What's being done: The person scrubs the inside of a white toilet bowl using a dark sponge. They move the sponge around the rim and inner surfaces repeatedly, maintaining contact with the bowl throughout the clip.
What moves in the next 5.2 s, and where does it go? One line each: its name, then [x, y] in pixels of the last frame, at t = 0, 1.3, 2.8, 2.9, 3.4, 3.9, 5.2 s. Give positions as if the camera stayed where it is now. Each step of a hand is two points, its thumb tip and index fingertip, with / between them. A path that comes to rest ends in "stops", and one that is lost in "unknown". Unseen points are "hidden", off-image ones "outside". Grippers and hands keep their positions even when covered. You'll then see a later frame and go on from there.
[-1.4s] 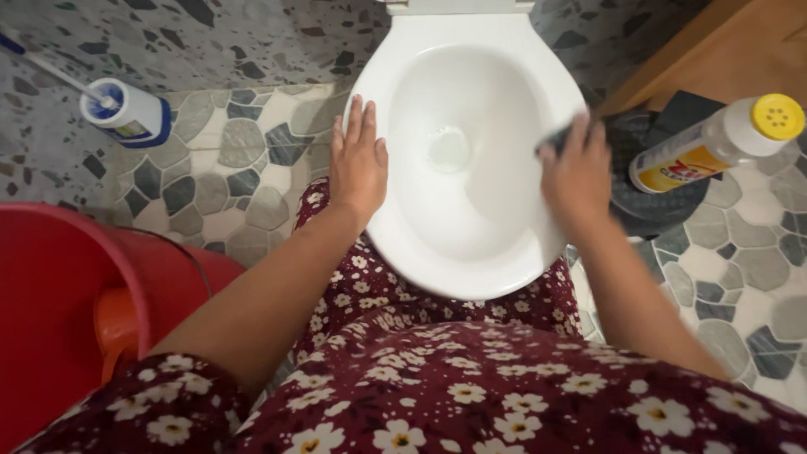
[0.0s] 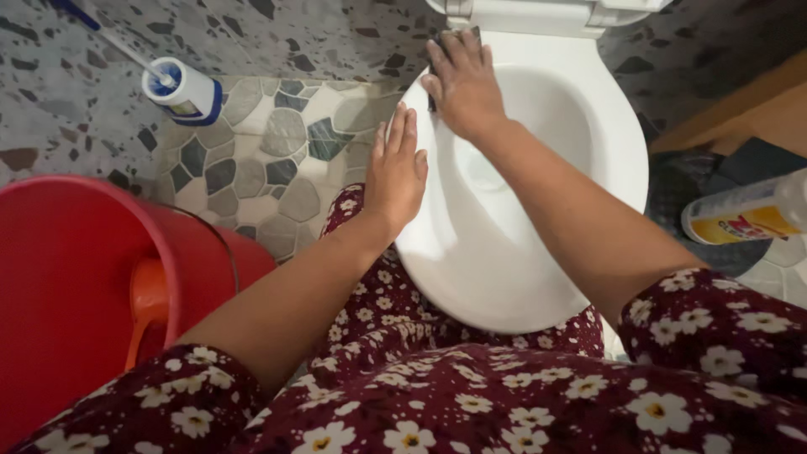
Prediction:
dark scouring sponge: [451, 61] [452, 59] [481, 66] [535, 74] [454, 63] [485, 69] [531, 71]
right hand: [430, 82]/[435, 44] [424, 91]/[436, 50] [459, 84]/[474, 37] [515, 87]/[533, 43] [431, 82]/[442, 40] [453, 81]/[478, 39] [494, 88]/[522, 43]

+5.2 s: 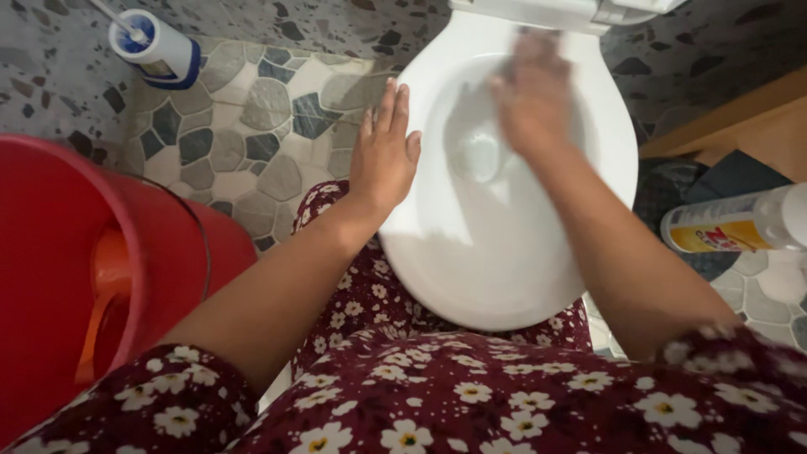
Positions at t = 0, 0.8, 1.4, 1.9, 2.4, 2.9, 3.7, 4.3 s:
dark scouring sponge: [532, 63] [590, 77] [592, 76] [601, 97] [621, 169] [605, 132] [599, 155] [477, 60]
right hand: [492, 78]/[525, 33] [561, 74]/[606, 40] [561, 73]/[608, 39] [563, 97]/[613, 55] [582, 184]/[635, 146] [571, 163]/[600, 108] [561, 192]/[593, 141] [477, 98]/[473, 42]

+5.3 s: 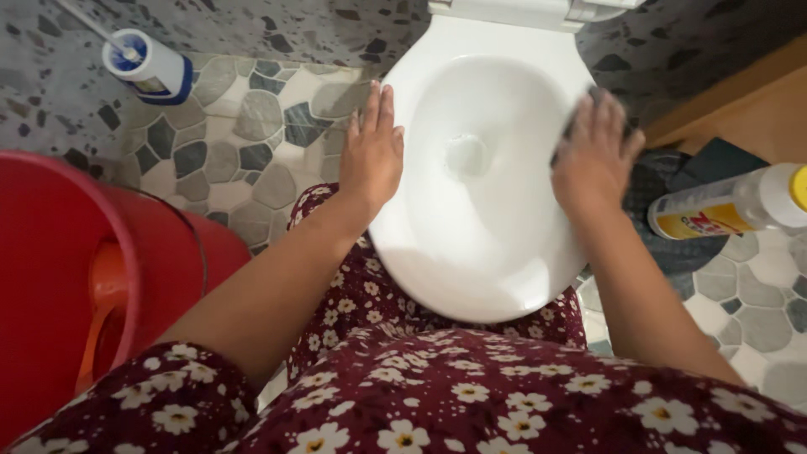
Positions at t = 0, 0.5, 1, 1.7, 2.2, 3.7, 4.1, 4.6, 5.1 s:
dark scouring sponge: [583, 121] [432, 63] [407, 77] [420, 81] [424, 71] [438, 49] [523, 60] [542, 62] [572, 90]
right hand: [562, 143]/[589, 98] [420, 94]/[414, 53] [405, 103]/[397, 63] [411, 106]/[405, 64] [411, 101]/[405, 59] [424, 67]/[429, 28] [484, 75]/[510, 41] [523, 82]/[536, 38] [554, 93]/[598, 56]

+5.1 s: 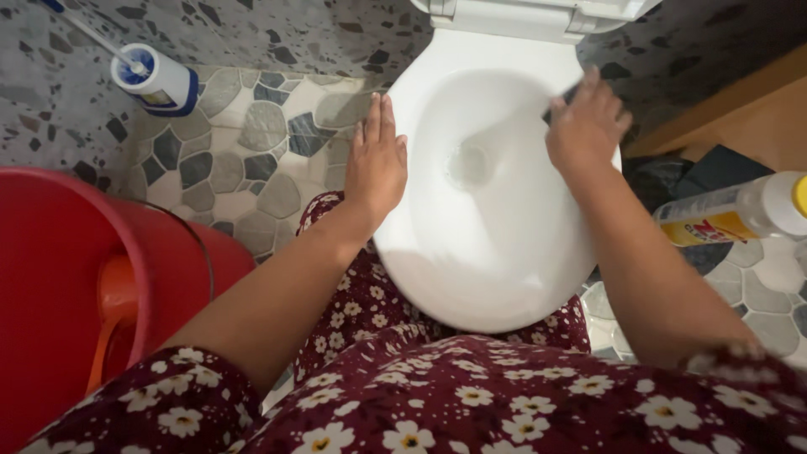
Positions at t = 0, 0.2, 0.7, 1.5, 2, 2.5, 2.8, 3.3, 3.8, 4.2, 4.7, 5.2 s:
dark scouring sponge: [574, 101] [575, 103] [584, 123] [583, 109] [585, 195] [578, 100] [554, 222] [494, 281] [573, 96] [585, 207] [588, 138] [571, 87]
right hand: [556, 104]/[598, 68] [557, 110]/[597, 73] [564, 120]/[613, 85] [559, 112]/[606, 72] [560, 210]/[608, 170] [551, 120]/[583, 65] [536, 256]/[539, 223] [468, 291]/[467, 269] [542, 123]/[559, 72] [559, 217]/[592, 175] [561, 158]/[594, 111] [542, 98]/[580, 52]

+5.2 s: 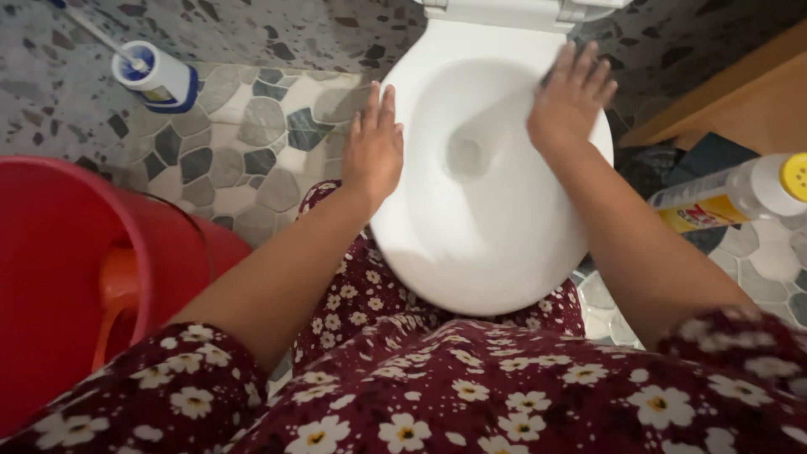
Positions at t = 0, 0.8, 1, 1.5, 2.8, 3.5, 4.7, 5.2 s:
dark scouring sponge: [562, 76] [507, 84] [540, 113] [505, 221] [460, 221] [426, 131] [556, 142] [568, 229]
right hand: [535, 87]/[571, 42] [514, 127]/[504, 79] [533, 151]/[536, 114] [505, 230]/[494, 226] [466, 236]/[456, 205] [412, 142]/[427, 120] [561, 165]/[544, 147] [550, 259]/[557, 221]

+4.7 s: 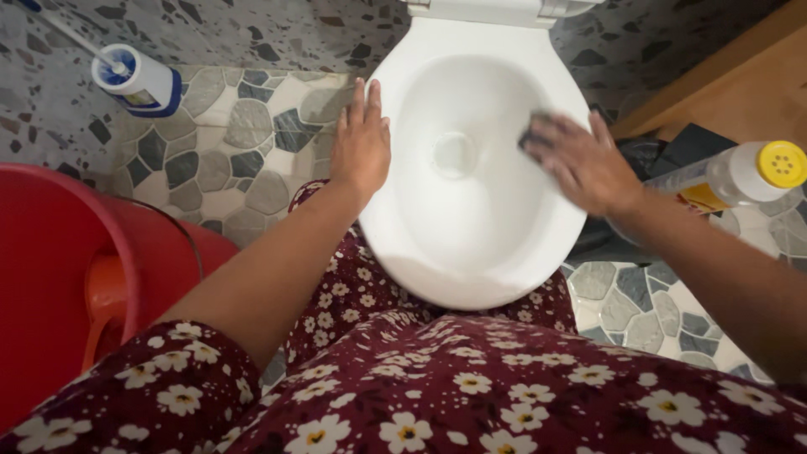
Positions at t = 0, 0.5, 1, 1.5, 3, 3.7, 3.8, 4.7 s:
dark scouring sponge: [540, 136] [555, 222] [556, 90] [558, 83] [549, 83] [536, 80] [509, 63] [418, 99]
right hand: [545, 158]/[528, 141] [538, 251]/[544, 214] [533, 103]/[560, 55] [525, 97]/[561, 54] [533, 115]/[553, 65] [505, 110]/[544, 62] [477, 97]/[517, 47] [416, 81]/[433, 73]

